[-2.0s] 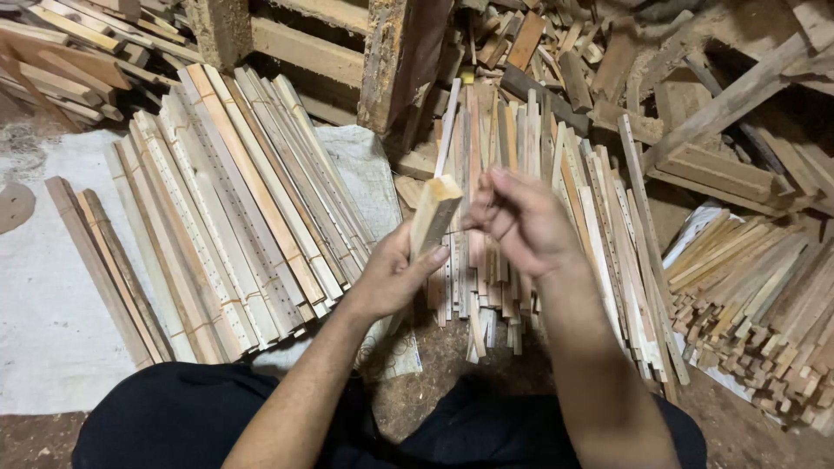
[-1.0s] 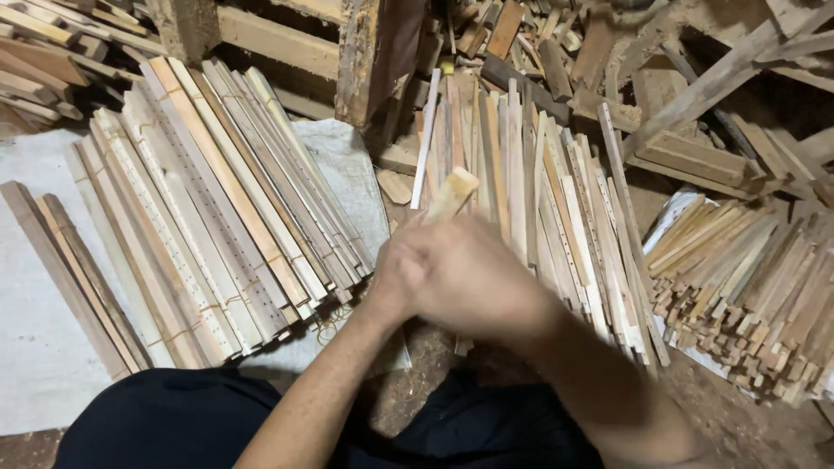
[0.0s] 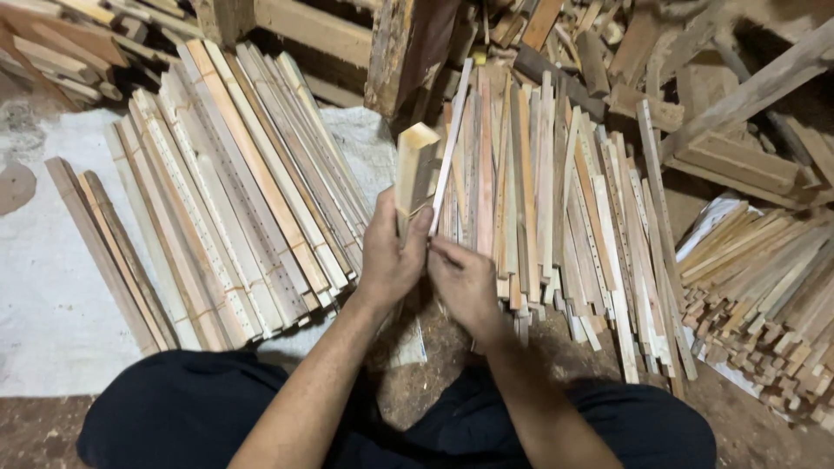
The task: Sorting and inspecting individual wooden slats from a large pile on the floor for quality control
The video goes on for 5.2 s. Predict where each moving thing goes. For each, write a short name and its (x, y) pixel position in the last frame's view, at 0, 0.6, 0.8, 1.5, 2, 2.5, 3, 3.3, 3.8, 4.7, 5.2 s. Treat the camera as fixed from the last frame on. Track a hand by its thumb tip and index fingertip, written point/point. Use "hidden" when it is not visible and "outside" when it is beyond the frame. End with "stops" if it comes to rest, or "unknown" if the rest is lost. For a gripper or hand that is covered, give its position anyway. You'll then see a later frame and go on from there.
pair of pale cream wooden slats: (410, 208) (560, 164) (518, 162) (393, 208) (390, 203) (425, 220) (430, 217) (478, 174) (444, 223) (433, 205) (429, 210)
left hand: (433, 216)/(421, 191) (418, 214)/(435, 252) (452, 214)/(438, 174) (411, 214)/(407, 199) (403, 200)/(397, 176) (440, 232)/(413, 168) (440, 231)/(446, 208) (457, 236)/(471, 208) (455, 250)/(450, 233) (427, 218)/(437, 190) (444, 238)/(424, 201)
right hand: (429, 256)/(426, 239) (529, 162)/(525, 154) (465, 221)/(460, 204) (409, 315)/(413, 317) (418, 290)/(411, 294) (460, 207)/(460, 209) (521, 170)/(500, 183) (464, 214)/(453, 231) (509, 186)/(516, 200) (415, 266)/(410, 259) (413, 267)/(408, 268)

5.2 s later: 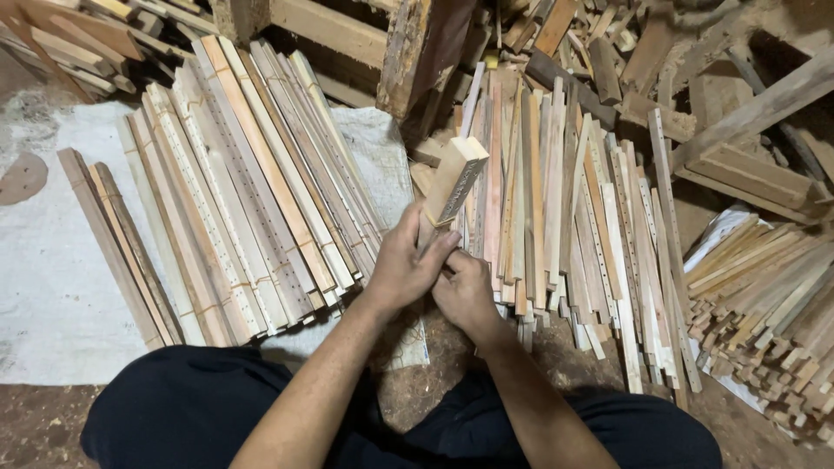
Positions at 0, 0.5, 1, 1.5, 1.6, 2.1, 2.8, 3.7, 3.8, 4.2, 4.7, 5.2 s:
pair of pale cream wooden slats: (442, 208) (329, 174) (238, 197) (239, 198) (236, 195) (223, 200) stops
pair of pinkish wooden slats: (469, 111) (469, 111) (469, 111) (469, 111) (469, 111) (469, 111) (493, 98) (830, 117) (829, 111) (815, 138) outside hidden
left hand: (458, 236)/(438, 199) (330, 188)/(309, 179) (247, 221)/(235, 221) (258, 239)/(238, 234) (259, 235)/(236, 229) (407, 239)/(405, 227) (421, 232)/(420, 227) (505, 236)/(509, 247) (504, 236)/(508, 246) (503, 239)/(510, 251) (497, 245)/(501, 244) (455, 228)/(467, 237)
right hand: (424, 265)/(419, 265) (356, 310)/(368, 321) (256, 282)/(257, 269) (273, 282)/(274, 277) (279, 279)/(278, 278) (438, 244)/(432, 241) (432, 242)/(439, 247) (553, 246)/(558, 249) (556, 245)/(560, 252) (528, 269)/(526, 277) (480, 298)/(480, 281) (431, 322)/(438, 319)

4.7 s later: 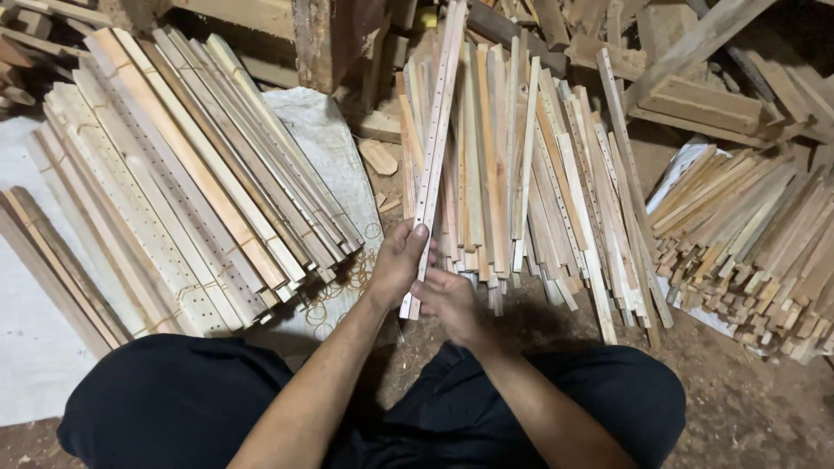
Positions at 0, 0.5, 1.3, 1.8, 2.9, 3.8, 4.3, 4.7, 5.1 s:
pair of pinkish wooden slats: (434, 156) (365, 168) (281, 191) (301, 200) (314, 212) (358, 218) (317, 216) (298, 183) (347, 237)
left hand: (422, 227)/(429, 225) (362, 219)/(379, 226) (286, 219)/(296, 212) (309, 209)/(314, 199) (311, 220)/(322, 212) (373, 241)/(367, 219) (330, 235)/(308, 187) (295, 177)/(300, 183) (306, 247)/(300, 185)
right hand: (409, 285)/(412, 267) (363, 318)/(370, 313) (367, 257)/(363, 253) (357, 229)/(360, 231) (365, 140)/(363, 174) (382, 122)/(366, 136) (333, 230)/(330, 200) (329, 296)/(318, 282) (332, 229)/(336, 249)

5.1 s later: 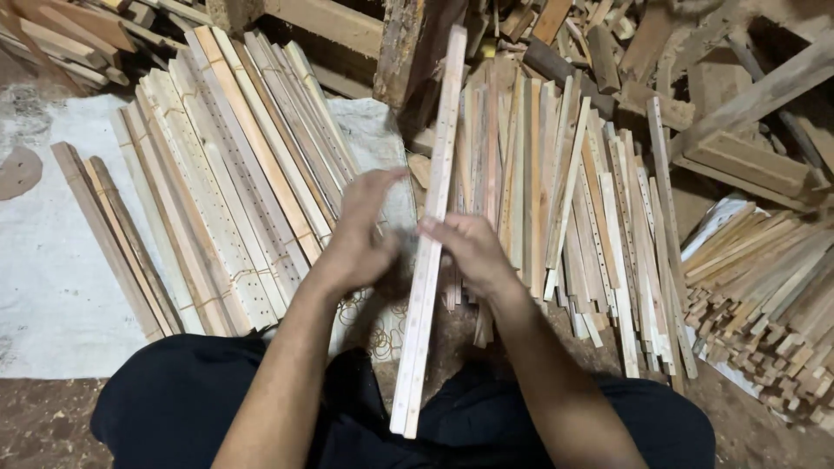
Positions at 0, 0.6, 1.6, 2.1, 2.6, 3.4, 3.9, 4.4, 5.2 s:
pair of pinkish wooden slats: (431, 228) (426, 190) (392, 187) (392, 190) (417, 200) (436, 186) (430, 198) (423, 190) (345, 167)
left hand: (398, 231)/(408, 173) (433, 214)/(432, 190) (400, 195)/(400, 179) (402, 196)/(401, 183) (435, 205)/(403, 139) (444, 209)/(450, 187) (441, 215)/(442, 201) (444, 205)/(418, 156) (311, 128)/(296, 115)
right hand: (424, 218)/(420, 238) (412, 265)/(407, 261) (403, 303)/(407, 303) (418, 263)/(416, 265) (442, 188)/(440, 190) (393, 250)/(386, 261) (496, 163)/(506, 181) (436, 232)/(414, 223) (371, 322)/(371, 301)

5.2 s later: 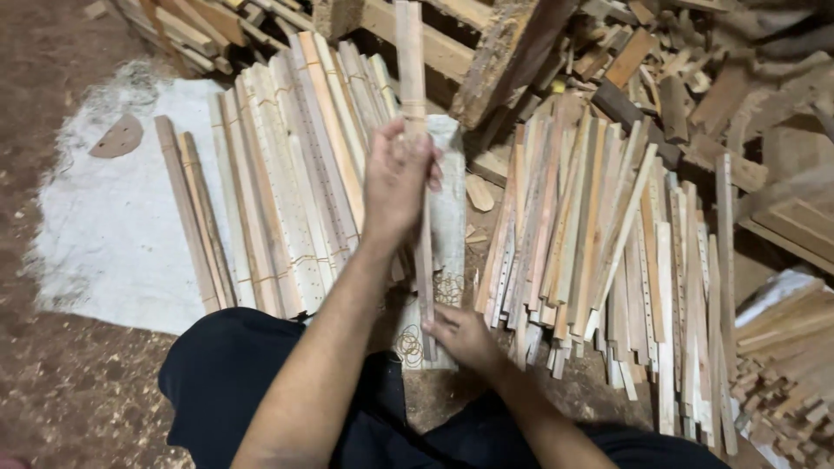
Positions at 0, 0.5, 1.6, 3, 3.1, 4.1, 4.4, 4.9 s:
pair of pinkish wooden slats: (417, 176) (327, 180) (303, 169) stops
pair of pale yellowish drilled slats: hidden hidden hidden (628, 231) (632, 237) (646, 206) (630, 212) (584, 213)
left hand: (419, 136)/(404, 122) (343, 224)/(327, 218) (352, 199)/(347, 191) (611, 278)/(607, 282) (618, 286)/(612, 288) (614, 264)/(607, 257) (570, 291)/(571, 276) (519, 342)/(535, 324)
right hand: (422, 329)/(425, 309) (351, 265)/(352, 270) (370, 254)/(366, 257) (636, 298)/(631, 300) (629, 313)/(628, 320) (581, 307)/(593, 297) (628, 255)/(617, 238) (567, 251)/(569, 220)

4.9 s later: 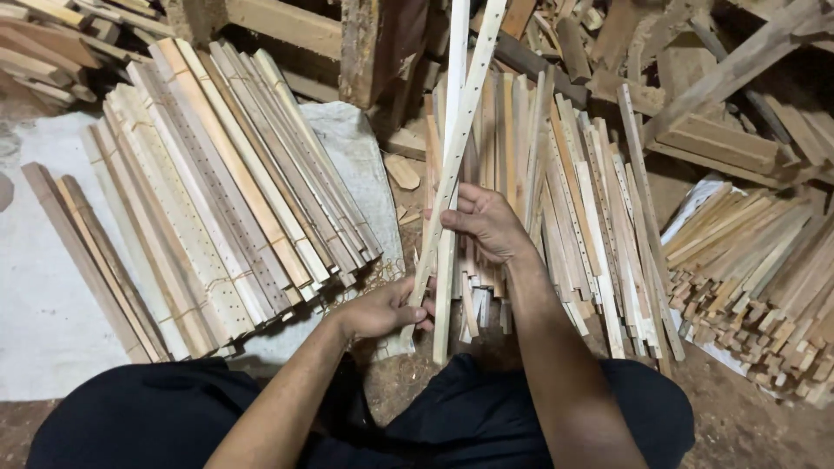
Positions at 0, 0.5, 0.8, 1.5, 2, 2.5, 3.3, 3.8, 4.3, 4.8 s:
pair of pale yellowish drilled slats: (451, 176) (372, 193) (358, 200) (338, 199) (337, 206) (337, 199) (327, 205) (342, 222) (353, 208) (393, 226)
left hand: (424, 314)/(438, 292) (364, 197)/(374, 178) (363, 223)/(360, 196) (350, 216)/(346, 196) (347, 209)/(344, 188) (353, 213)/(350, 186) (342, 208)/(326, 172) (358, 230)/(365, 202) (371, 215)/(372, 191) (410, 240)/(408, 227)
right hand: (441, 216)/(440, 185) (355, 282)/(373, 267) (348, 296)/(356, 290) (390, 317)/(387, 314) (392, 271)/(391, 267) (386, 300)/(383, 291) (398, 210)/(397, 209) (424, 169)/(411, 187) (353, 286)/(340, 294) (431, 126)/(412, 140)

